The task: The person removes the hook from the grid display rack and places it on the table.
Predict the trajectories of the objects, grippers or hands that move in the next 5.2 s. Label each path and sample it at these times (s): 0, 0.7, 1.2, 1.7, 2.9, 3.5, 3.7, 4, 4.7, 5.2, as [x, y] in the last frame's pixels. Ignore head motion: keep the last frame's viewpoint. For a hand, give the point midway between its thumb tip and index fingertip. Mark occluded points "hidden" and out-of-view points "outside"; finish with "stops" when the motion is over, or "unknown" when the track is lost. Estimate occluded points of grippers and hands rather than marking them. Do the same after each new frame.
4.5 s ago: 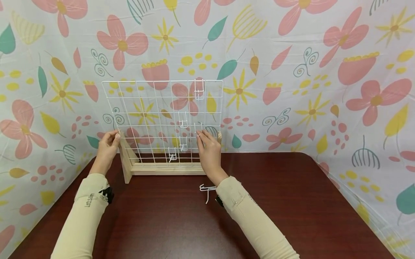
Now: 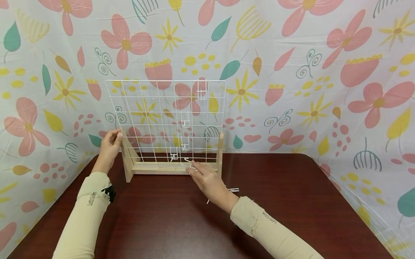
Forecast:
white metal hook: [188, 165] [186, 171] [184, 176] [186, 180] [187, 185] [186, 186] [186, 187] [186, 187] [186, 187] [189, 189]
right hand: [196, 172] [195, 178] [192, 182] [193, 187] [195, 193] [192, 197] [192, 198] [193, 198] [193, 198] [196, 193]

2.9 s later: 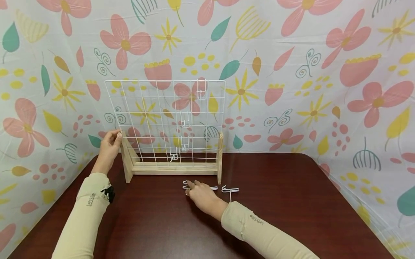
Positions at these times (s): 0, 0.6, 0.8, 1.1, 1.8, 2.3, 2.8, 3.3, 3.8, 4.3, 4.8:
right hand: [195, 194] [192, 197] [192, 198] [193, 198] [193, 198] [196, 193] [204, 167] [208, 146] [210, 135] [212, 116] [210, 97]

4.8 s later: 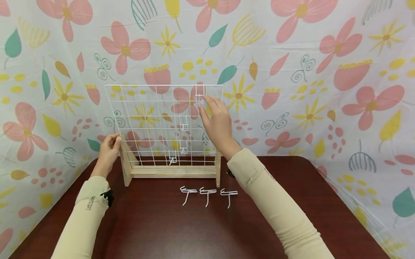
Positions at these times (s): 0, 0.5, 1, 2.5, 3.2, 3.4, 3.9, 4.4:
white metal hook: [200, 94] [200, 93] [200, 91] [203, 97] [200, 112] [197, 118] [188, 131] [181, 143]
right hand: [208, 101] [204, 95] [203, 95] [207, 102] [206, 119] [203, 125] [194, 140] [186, 153]

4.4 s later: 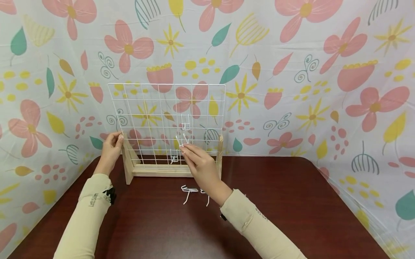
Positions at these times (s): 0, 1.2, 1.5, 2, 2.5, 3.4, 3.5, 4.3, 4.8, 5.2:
white metal hook: [182, 142] [173, 162] [173, 167] [171, 173] [169, 178] [170, 184] [170, 185] [167, 188] [167, 188] [171, 190]
right hand: [188, 152] [179, 171] [179, 174] [176, 180] [175, 184] [177, 194] [176, 195] [173, 201] stops

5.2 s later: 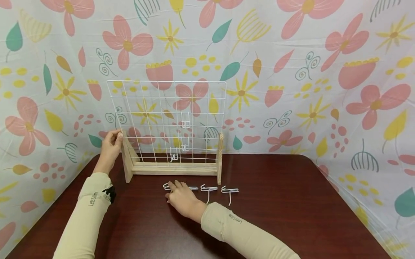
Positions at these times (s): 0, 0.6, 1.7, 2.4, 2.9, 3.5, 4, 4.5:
right hand: [174, 199] [177, 188] [189, 134] [191, 125] [190, 122] stops

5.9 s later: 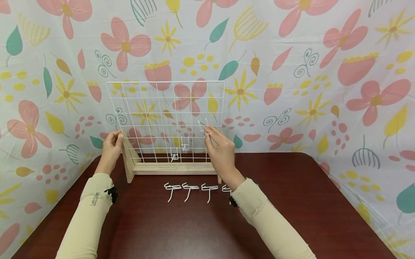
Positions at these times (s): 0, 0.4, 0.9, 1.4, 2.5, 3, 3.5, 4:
white metal hook: [204, 127] [209, 129] [217, 134] [222, 142] [233, 157] [237, 168] [241, 181] [240, 193]
right hand: [212, 131] [218, 135] [226, 140] [232, 148] [244, 163] [247, 175] [251, 188] [250, 198]

